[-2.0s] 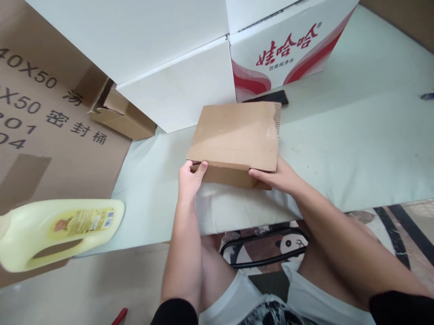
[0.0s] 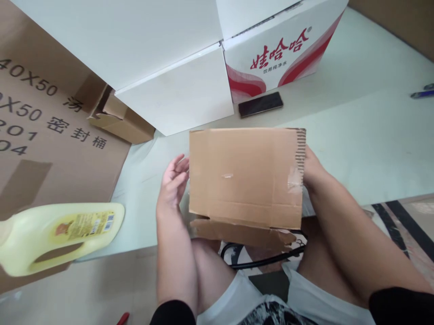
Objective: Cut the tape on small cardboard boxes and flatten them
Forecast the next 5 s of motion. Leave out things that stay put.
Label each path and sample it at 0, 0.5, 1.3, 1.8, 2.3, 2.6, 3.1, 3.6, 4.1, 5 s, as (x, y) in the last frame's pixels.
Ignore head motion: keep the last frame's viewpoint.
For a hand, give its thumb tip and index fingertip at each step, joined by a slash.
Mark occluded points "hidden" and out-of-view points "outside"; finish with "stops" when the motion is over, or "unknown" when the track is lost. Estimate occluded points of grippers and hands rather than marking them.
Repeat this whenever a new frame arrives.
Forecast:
small brown cardboard box with torn flap: (245, 185) (241, 201) (213, 142) (217, 128) (232, 150) (234, 150) (231, 147) (404, 27) outside (348, 25)
right hand: (271, 153)/(277, 150) (261, 167)/(262, 160) (267, 143)/(259, 146) (270, 156)/(266, 140) (271, 155)/(265, 149) (267, 154)/(265, 149) (271, 160)/(266, 154) (387, 113)/(409, 105) (384, 63)/(405, 54) (248, 177)/(243, 174)

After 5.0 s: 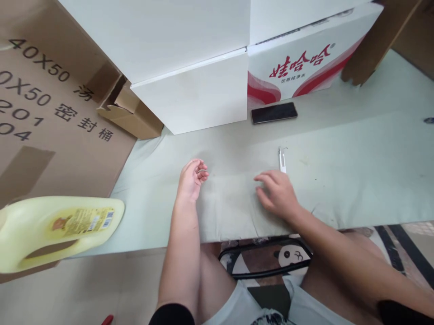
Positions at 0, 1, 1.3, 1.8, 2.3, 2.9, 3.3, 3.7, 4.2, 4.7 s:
small brown cardboard box with clear tape: (131, 113) (140, 116) (143, 122) (173, 162) (225, 155) (213, 178) (219, 186) (226, 177) (226, 172) (223, 175)
left hand: (201, 161)/(201, 163) (131, 125)/(120, 112) (132, 133)/(133, 132) (141, 203)/(145, 203) (169, 185)/(179, 183) (143, 188)/(156, 195) (165, 184)/(165, 200) (168, 176)/(171, 174) (166, 168)/(173, 157) (197, 170)/(184, 157)
right hand: (260, 185)/(255, 181) (248, 192)/(245, 191) (248, 192)/(245, 191) (249, 192)/(245, 191) (275, 175)/(272, 169) (279, 163)/(280, 147) (273, 177)/(261, 163) (279, 166)/(270, 154) (278, 174)/(276, 170) (268, 192)/(263, 174)

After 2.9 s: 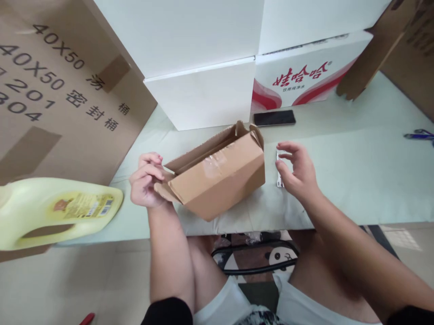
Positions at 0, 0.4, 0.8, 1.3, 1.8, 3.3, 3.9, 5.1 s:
small brown cardboard box with clear tape: (216, 172) (227, 172) (236, 166) (237, 162) (233, 164) (242, 163) (243, 163) (251, 138)
left hand: (152, 174)/(161, 182) (173, 171)/(170, 187) (176, 165)/(178, 164) (174, 157)/(180, 149) (202, 161)/(190, 150) (236, 202)/(229, 163) (234, 197)/(229, 162) (216, 158)/(231, 162)
right hand: (277, 162)/(279, 147) (272, 170)/(263, 158) (277, 163)/(270, 152) (276, 169)/(274, 166) (266, 185)/(263, 168) (271, 163)/(265, 159) (270, 162)/(264, 160) (274, 164)/(271, 142)

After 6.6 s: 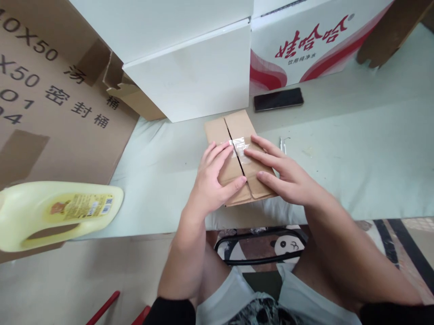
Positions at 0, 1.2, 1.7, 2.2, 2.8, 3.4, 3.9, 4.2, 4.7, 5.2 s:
white and silver utility knife: (282, 146) (283, 145) (314, 117) (297, 140) (276, 168) stops
left hand: (246, 179)/(235, 147) (244, 178)/(240, 155) (252, 186)/(246, 158) (260, 187)/(255, 160) (258, 186)/(256, 161) stops
right hand: (255, 175)/(241, 152) (284, 155)/(281, 146) (309, 145)/(308, 119) unknown

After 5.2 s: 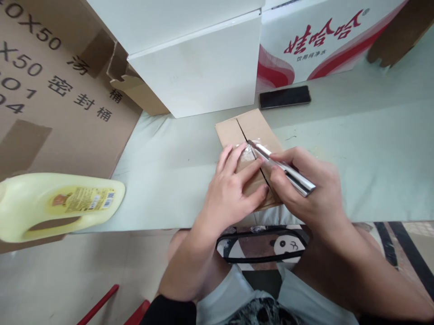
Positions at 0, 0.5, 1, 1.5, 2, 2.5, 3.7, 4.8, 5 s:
white and silver utility knife: (283, 167) (283, 168) (282, 169) (283, 170) (285, 170) (284, 171) (286, 175) (293, 186) (295, 187)
left hand: (263, 184)/(262, 161) (263, 186)/(262, 162) (262, 185)/(262, 162) (262, 185)/(261, 162) (263, 186)/(259, 160) (264, 186)/(251, 162) stops
right hand: (272, 169)/(271, 169) (271, 168)/(269, 168) (271, 170)/(270, 169) (271, 169)/(269, 167) (272, 169)/(271, 169) (274, 171)/(273, 170) (269, 170)/(270, 169) (274, 179)/(268, 177) (275, 180)/(270, 179)

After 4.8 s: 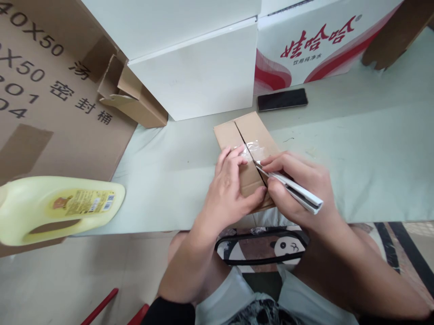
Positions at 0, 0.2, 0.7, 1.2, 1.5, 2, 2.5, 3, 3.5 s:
small brown cardboard box with clear tape: (248, 160) (248, 160) (248, 160) (255, 160) (255, 161) (222, 153) (221, 145) (240, 141) (240, 138)
white and silver utility knife: (290, 187) (292, 189) (300, 192) (349, 197) (310, 144) (290, 140) (287, 140) (287, 140) hidden
left hand: (263, 189)/(249, 166) (263, 189)/(249, 167) (262, 187)/(248, 167) (260, 186)/(249, 162) (256, 185)/(253, 164) (208, 165)/(197, 155) (180, 161)/(168, 146) (202, 161)/(198, 152) (199, 166)/(202, 163)
right hand: (271, 180)/(266, 179) (272, 181)/(268, 181) (277, 183)/(274, 189) (312, 185)/(309, 197) (290, 150)/(294, 141) (275, 155)/(275, 150) (274, 154)/(271, 148) (272, 157)/(269, 139) (270, 154)/(280, 138)

